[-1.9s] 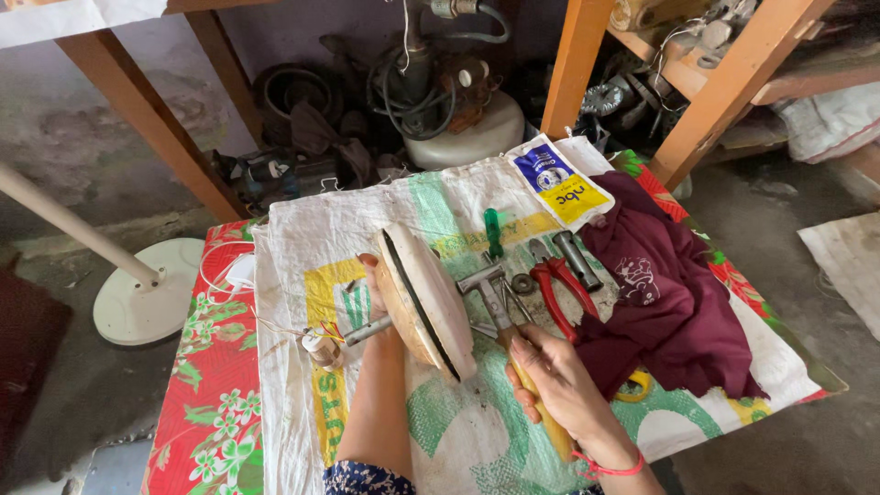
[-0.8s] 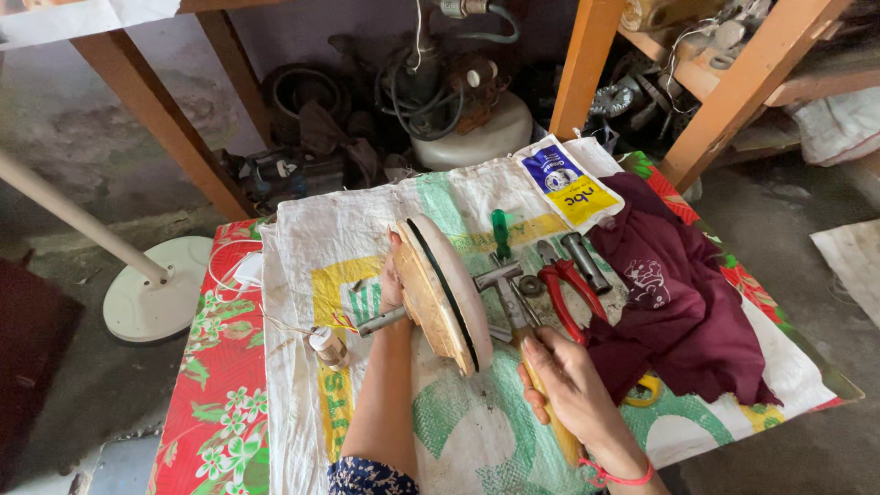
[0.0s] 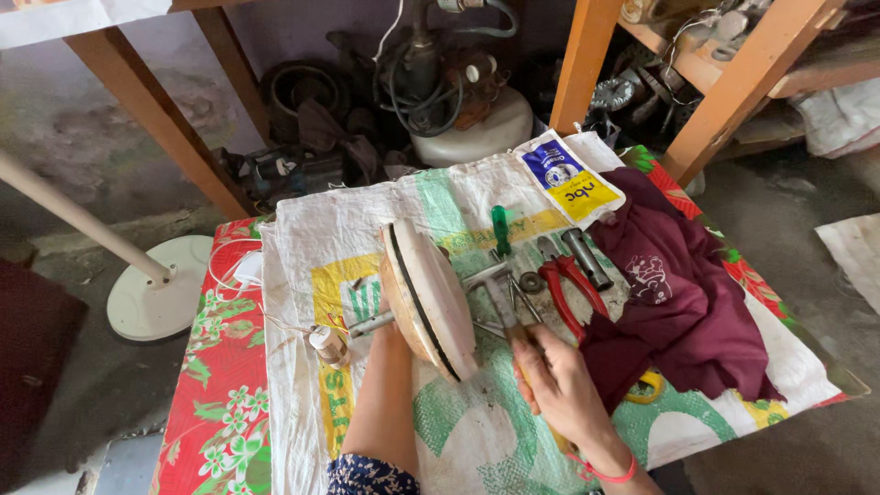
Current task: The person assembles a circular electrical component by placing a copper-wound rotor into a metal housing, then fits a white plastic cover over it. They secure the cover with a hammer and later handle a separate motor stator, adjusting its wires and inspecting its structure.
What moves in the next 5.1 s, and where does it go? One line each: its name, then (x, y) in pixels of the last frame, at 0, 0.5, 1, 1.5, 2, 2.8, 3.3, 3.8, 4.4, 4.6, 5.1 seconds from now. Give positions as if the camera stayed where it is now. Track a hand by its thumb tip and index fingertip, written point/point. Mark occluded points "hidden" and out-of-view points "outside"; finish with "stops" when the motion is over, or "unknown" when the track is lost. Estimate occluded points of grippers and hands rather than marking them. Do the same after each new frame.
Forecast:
round fan motor housing with shaft and wires: (424, 301) (433, 303) (439, 300) (447, 298) (439, 299) (446, 296) (458, 291) (471, 282) (460, 294) stops
hammer with wooden handle: (521, 352) (525, 353) (559, 334) (533, 345) (519, 357) (552, 300) (520, 276) (511, 288) (494, 311) stops
left hand: (389, 239)/(418, 236) (390, 239)/(418, 237) (394, 238)/(419, 233) (402, 242)/(420, 233) (396, 238)/(424, 234) (398, 235)/(423, 233) (408, 237)/(429, 231) (421, 231)/(430, 234) (415, 242)/(393, 267) (418, 244)/(400, 260) (442, 235)/(433, 237)
right hand: (522, 345)/(511, 354) (524, 348)/(515, 360) (558, 324)/(545, 334) (538, 340)/(532, 350) (519, 355)/(515, 366) (551, 290)/(555, 299) (531, 266)/(540, 249) (518, 299)/(520, 289) (514, 301)/(507, 303) (516, 312)/(517, 312) (524, 254)/(520, 250)

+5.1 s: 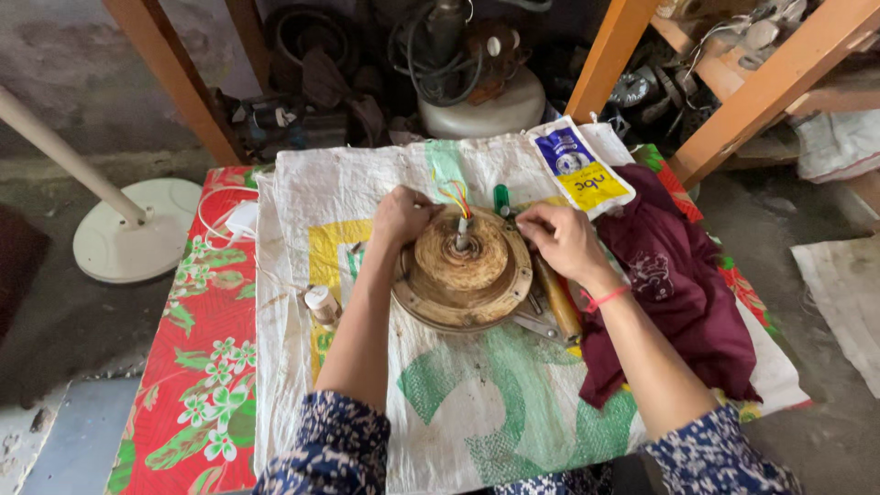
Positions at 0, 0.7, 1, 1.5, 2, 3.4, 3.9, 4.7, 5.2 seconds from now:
left hand: (441, 206)/(431, 207) (477, 202)/(458, 194) (450, 228)/(409, 207) (371, 211)/(365, 206) (359, 232)/(362, 234) (445, 218)/(438, 223) (449, 238)/(411, 211) stops
right hand: (527, 232)/(524, 228) (518, 240)/(516, 222) (521, 239)/(528, 235) (525, 224)/(545, 239) (522, 225)/(532, 232) (519, 290)/(520, 282) (514, 306)/(514, 297) (511, 309)/(514, 297) (516, 311)/(526, 296)

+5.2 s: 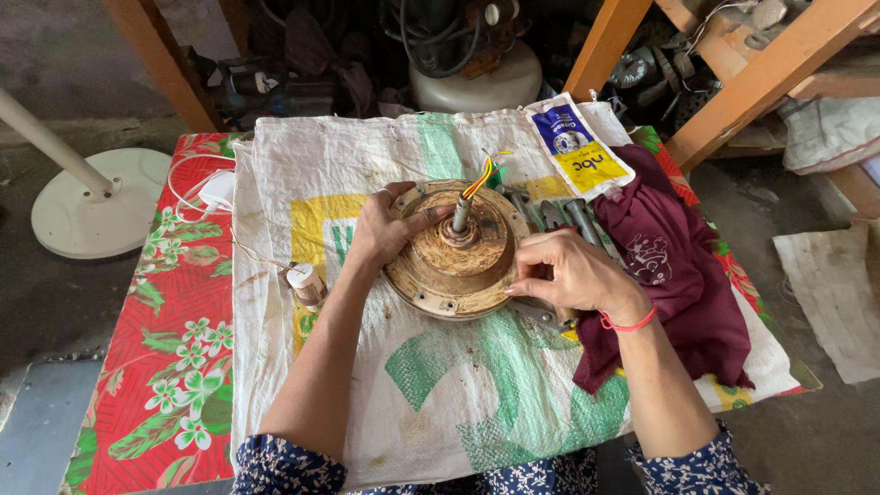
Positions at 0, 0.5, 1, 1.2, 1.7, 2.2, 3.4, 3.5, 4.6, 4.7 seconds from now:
left hand: (444, 214)/(410, 190) (446, 215)/(409, 191) (444, 214)/(410, 190) (444, 214)/(410, 191) (445, 211)/(407, 190) (418, 182)/(402, 180) (407, 181)/(380, 193) (422, 192)/(390, 205) (442, 212)/(397, 200) (424, 187)/(391, 181)
right hand: (514, 296)/(525, 281) (511, 301)/(514, 279) (508, 298)/(515, 282) (507, 301)/(519, 283) (510, 300)/(512, 286) (509, 291)/(522, 278) (551, 239)/(535, 225) (548, 244)/(535, 237) (539, 242)/(517, 225) (541, 241)/(522, 234)

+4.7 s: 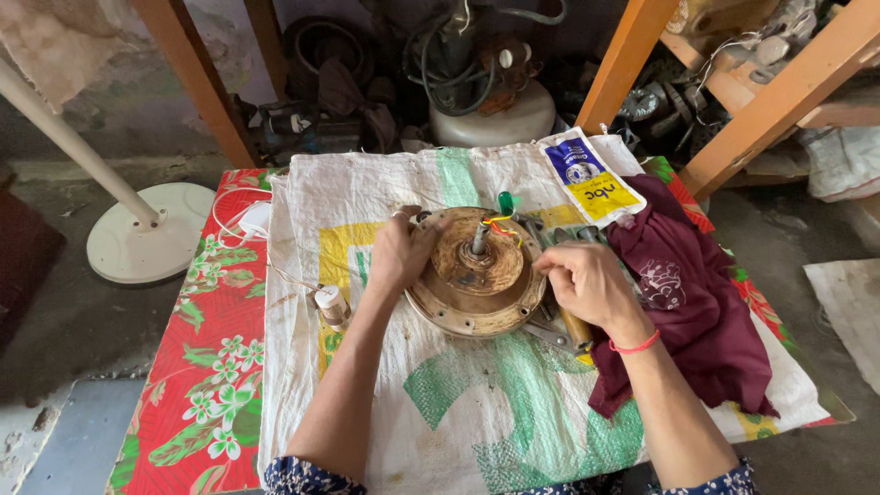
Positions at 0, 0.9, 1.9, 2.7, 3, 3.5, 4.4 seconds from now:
left hand: (446, 216)/(416, 210) (399, 289)/(401, 272) (401, 304)/(399, 276) (403, 284)/(405, 268) (395, 274)/(399, 270) (415, 260)/(399, 258) (462, 232)/(416, 220)
right hand: (558, 265)/(539, 259) (559, 257)/(541, 247) (542, 258)/(536, 243) (546, 260)/(535, 244) (546, 261)/(535, 243) (519, 285)/(518, 255) (533, 317)/(531, 306)

